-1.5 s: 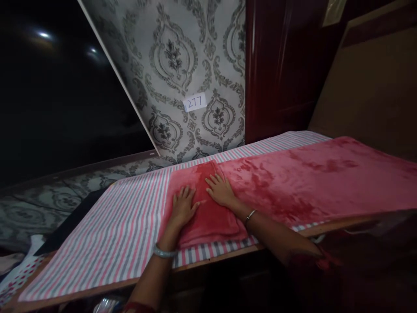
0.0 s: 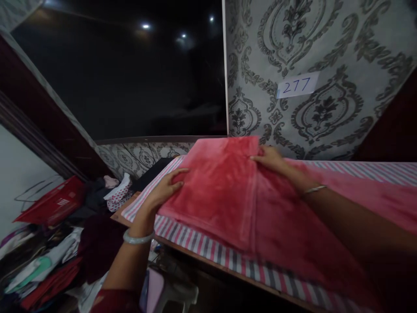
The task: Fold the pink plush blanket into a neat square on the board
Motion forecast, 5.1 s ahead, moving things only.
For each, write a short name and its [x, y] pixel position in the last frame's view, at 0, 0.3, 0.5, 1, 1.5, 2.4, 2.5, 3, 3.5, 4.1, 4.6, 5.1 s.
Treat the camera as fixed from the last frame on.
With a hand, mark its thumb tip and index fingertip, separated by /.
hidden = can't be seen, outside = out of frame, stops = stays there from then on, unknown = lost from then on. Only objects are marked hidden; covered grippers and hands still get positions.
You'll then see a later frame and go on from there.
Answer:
pink plush blanket: [300, 217] [381, 239] [381, 239] [381, 239] [381, 239] [381, 239] [381, 239] [381, 239] outside [318, 214] [328, 210] [399, 214]
right hand: [251, 159]/[254, 154] [239, 183]/[238, 174] [244, 188]/[241, 178] [271, 226]/[262, 209] [272, 226]/[262, 211] [397, 193]/[397, 179] outside outside outside outside outside outside

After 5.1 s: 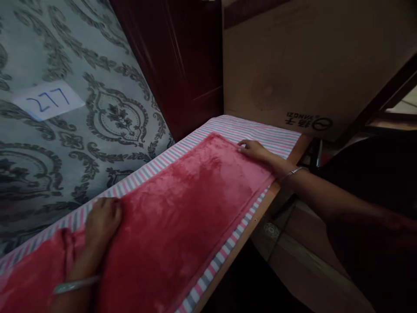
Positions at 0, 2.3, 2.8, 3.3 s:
pink plush blanket: [153, 235] [130, 293] stops
left hand: [123, 204]/[123, 205] [112, 288]/[108, 263] [71, 278]/[71, 269] [96, 241]/[88, 232]

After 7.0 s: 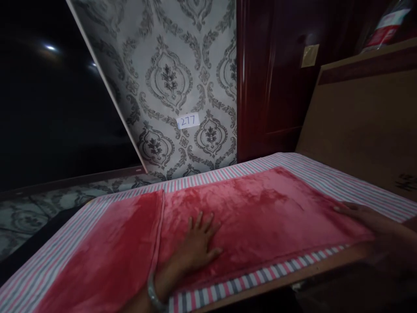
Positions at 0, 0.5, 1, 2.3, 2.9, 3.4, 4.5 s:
pink plush blanket: [208, 230] [207, 233] [185, 241] [179, 237] [173, 231] [173, 230] [170, 236]
left hand: [218, 245]/[218, 218] [222, 248]/[221, 223] [191, 202]/[200, 205] [188, 187]/[186, 190] [186, 196]/[181, 192] [188, 198]/[184, 188] [233, 250]/[238, 245]
right hand: [334, 199]/[325, 207] [343, 213]/[330, 217] [235, 207]/[226, 182] [202, 267]/[185, 253] [190, 270]/[179, 257] [201, 261]/[187, 247] [254, 252]/[257, 222]

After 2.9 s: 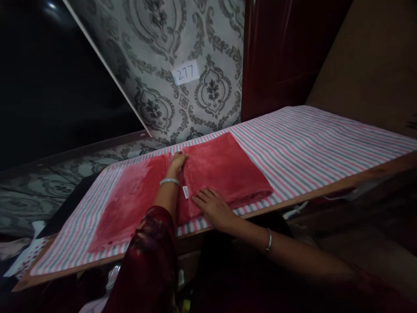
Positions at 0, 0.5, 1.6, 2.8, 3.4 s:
left hand: [191, 156]/[186, 153] [193, 158]/[188, 149] [236, 191]/[240, 187] [236, 194]/[241, 187] [240, 205]/[244, 190]
right hand: [202, 207]/[191, 200] [210, 200]/[197, 192] [254, 190]/[258, 168] [265, 191]/[260, 167] [270, 194]/[259, 170]

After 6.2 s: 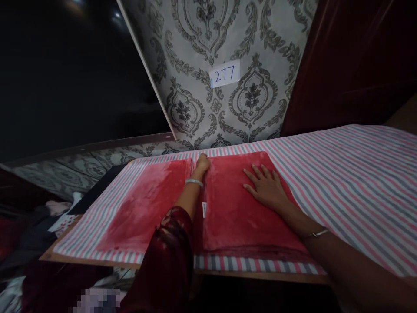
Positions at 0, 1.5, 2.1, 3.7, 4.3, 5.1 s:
pink plush blanket: [205, 204] [201, 204] [202, 206] [202, 208] [241, 199] [242, 195]
left hand: [208, 159]/[207, 156] [195, 229]/[195, 210] [226, 254]/[227, 229] [117, 218]/[117, 218] [262, 231]/[271, 221] [277, 227]/[284, 219]
right hand: [244, 183]/[244, 170] [285, 203]/[289, 188] [287, 210]/[274, 211] [299, 214]/[293, 203] [306, 203]/[298, 188] [270, 172]/[270, 154]

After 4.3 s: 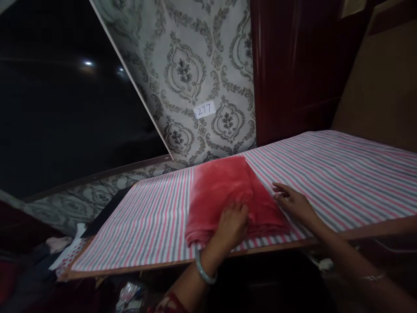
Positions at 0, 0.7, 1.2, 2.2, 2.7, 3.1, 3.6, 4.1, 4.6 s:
pink plush blanket: [227, 198] [229, 196] [233, 197] [237, 200] [259, 229] [261, 226] [241, 187] [219, 176] [227, 198]
left hand: [244, 219]/[251, 212] [255, 215]/[260, 208] [207, 201]/[202, 191] [205, 209]/[196, 200] [218, 182]/[216, 174] [235, 174]/[229, 175] [201, 153]/[203, 152] unknown
right hand: [274, 194]/[270, 185] [247, 175]/[247, 162] [252, 185]/[253, 171] [258, 178]/[256, 178] [289, 202]/[284, 199] [311, 214]/[298, 200] [300, 167]/[286, 144] [269, 187]/[251, 174] [278, 207]/[275, 200]

